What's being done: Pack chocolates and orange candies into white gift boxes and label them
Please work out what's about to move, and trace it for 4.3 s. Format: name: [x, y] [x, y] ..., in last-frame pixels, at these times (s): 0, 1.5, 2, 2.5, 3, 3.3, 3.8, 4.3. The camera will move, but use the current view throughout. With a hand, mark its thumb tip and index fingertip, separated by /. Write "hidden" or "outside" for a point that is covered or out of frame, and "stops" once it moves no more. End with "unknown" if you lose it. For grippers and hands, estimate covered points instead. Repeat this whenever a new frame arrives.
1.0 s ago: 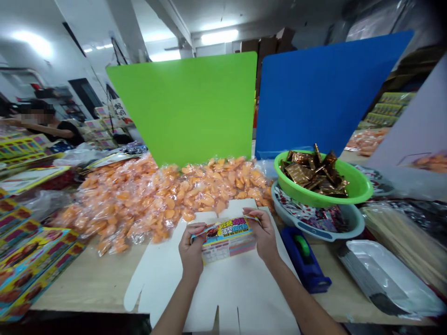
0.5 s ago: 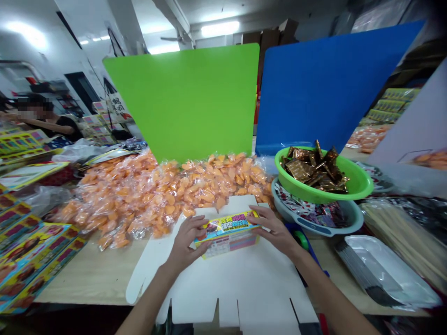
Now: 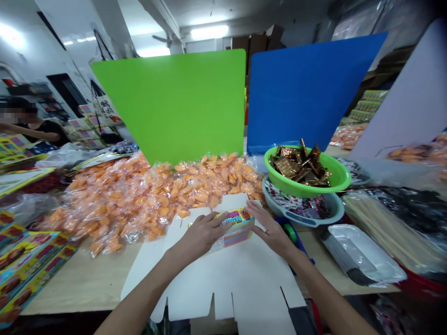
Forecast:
colorful printed candy box: [229, 229] [241, 224] [241, 220] [239, 218] [239, 225] [238, 227] [239, 227] [232, 229]
left hand: [219, 231]/[233, 224] [231, 224]/[237, 217] [233, 228]/[240, 219] [233, 226]/[239, 218] [229, 226]/[234, 215] [231, 226]/[233, 219] [226, 230]/[230, 220] [217, 239]/[221, 232]
right hand: [254, 225]/[249, 210] [308, 274]/[307, 278] [249, 209]/[259, 209] [245, 213]/[255, 218] [305, 253]/[305, 254] [304, 249]/[304, 255] [306, 270]/[308, 277] [253, 241]/[260, 227]

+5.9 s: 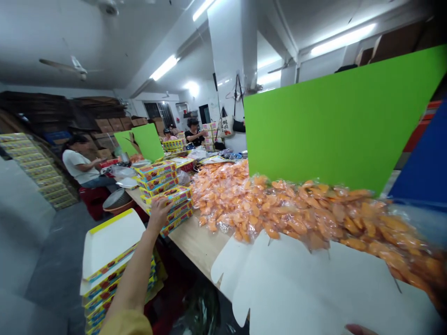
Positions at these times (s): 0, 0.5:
colorful printed candy box: [211, 212] [172, 198]

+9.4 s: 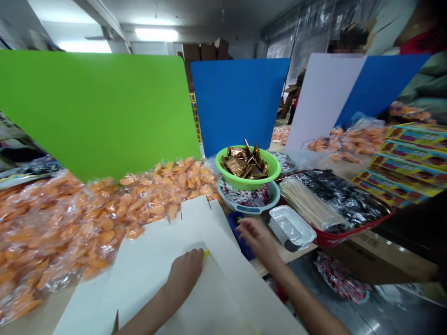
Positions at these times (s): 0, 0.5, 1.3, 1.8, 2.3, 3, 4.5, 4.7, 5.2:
white gift box with yellow sides: [203, 274] [187, 245] [192, 246] [183, 243] [183, 240] stops
foil tray: [291, 226] [291, 226] [291, 226] [291, 224] [292, 222] [269, 227] [262, 228] stops
small purple sachet: hidden hidden hidden hidden hidden hidden [262, 206] [260, 213] [258, 219]
left hand: [195, 259]/[199, 259] [164, 246]/[163, 243] [166, 253]/[165, 241] [158, 248]/[155, 239] unknown
right hand: [244, 224]/[242, 220] [300, 198]/[300, 201] [193, 243]/[186, 248] [278, 225]/[282, 227] [282, 221]/[283, 227] [269, 202]/[268, 206] [261, 196]/[268, 202] [257, 202]/[265, 206] [259, 207]/[259, 210]

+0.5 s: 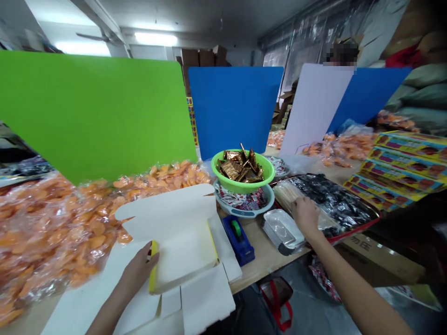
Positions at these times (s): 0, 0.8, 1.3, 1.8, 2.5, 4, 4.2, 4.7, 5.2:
foil tray: [284, 229] [284, 229] [284, 228] [286, 226] [262, 231] [256, 232] stops
small purple sachet: hidden hidden hidden hidden hidden [257, 210] [255, 217] [252, 223] [250, 219]
left hand: [156, 251]/[156, 248] [159, 258]/[158, 246] [150, 253]/[148, 243] unknown
right hand: [294, 202]/[293, 205] [186, 248]/[180, 253] [273, 229]/[276, 231] [276, 225]/[278, 231] [263, 206]/[262, 210] [255, 200]/[262, 206] [251, 206]/[259, 210] [253, 211]/[254, 214] [256, 217]/[247, 215]

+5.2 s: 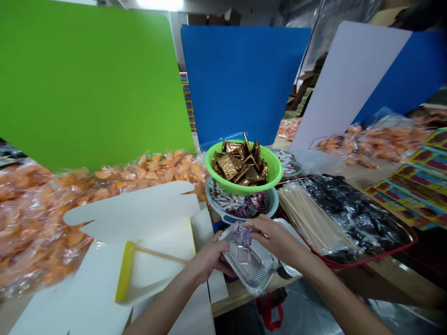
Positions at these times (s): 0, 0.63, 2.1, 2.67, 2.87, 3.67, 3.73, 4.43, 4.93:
white gift box with yellow sides: [154, 254] [154, 254] [154, 254] [154, 254] [154, 254] [154, 254] [154, 254] [154, 254] [170, 253]
foil tray: [249, 257] [249, 258] [244, 256] [248, 256] [246, 251] [184, 252] [175, 252] [186, 253] [192, 260]
small purple sachet: [242, 235] [242, 249] [239, 244] [243, 244] [242, 241] [183, 244] hidden hidden hidden
white and red sachet: hidden hidden [247, 259] [250, 260] [248, 254] [179, 261] [169, 263] hidden hidden
black wrapped item: hidden hidden hidden hidden [343, 193] [173, 244] [165, 246] hidden hidden
gold chocolate packet: hidden hidden hidden hidden hidden [245, 171] [246, 168] [177, 255] [191, 256]
left hand: [233, 250]/[235, 239] [234, 250]/[236, 239] [231, 251]/[234, 239] [232, 250]/[235, 239] [232, 245]/[234, 235] [165, 230]/[171, 239] [159, 231]/[165, 239] [150, 246]/[161, 245] [19, 274]/[9, 277]
right hand: [250, 233]/[240, 229] [255, 218]/[261, 228] [344, 209]/[347, 208] [339, 210]/[340, 211] [337, 188]/[335, 189] [246, 163]/[245, 166] [251, 159]/[249, 160] [184, 236]/[180, 233] unknown

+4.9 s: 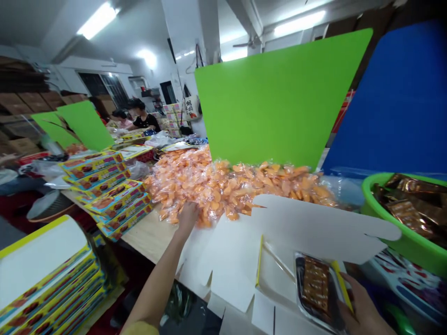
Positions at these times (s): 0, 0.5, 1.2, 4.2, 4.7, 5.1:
white gift box with yellow sides: [299, 267] [301, 271] [292, 272] [303, 267] [305, 273] [311, 275]
wrapped orange candy: hidden hidden [170, 219] [275, 268] stops
clear packet of orange candy: hidden hidden hidden hidden [292, 271] [282, 263]
left hand: [199, 207]/[196, 206] [181, 204]/[176, 205] [168, 208]/[165, 206] unknown

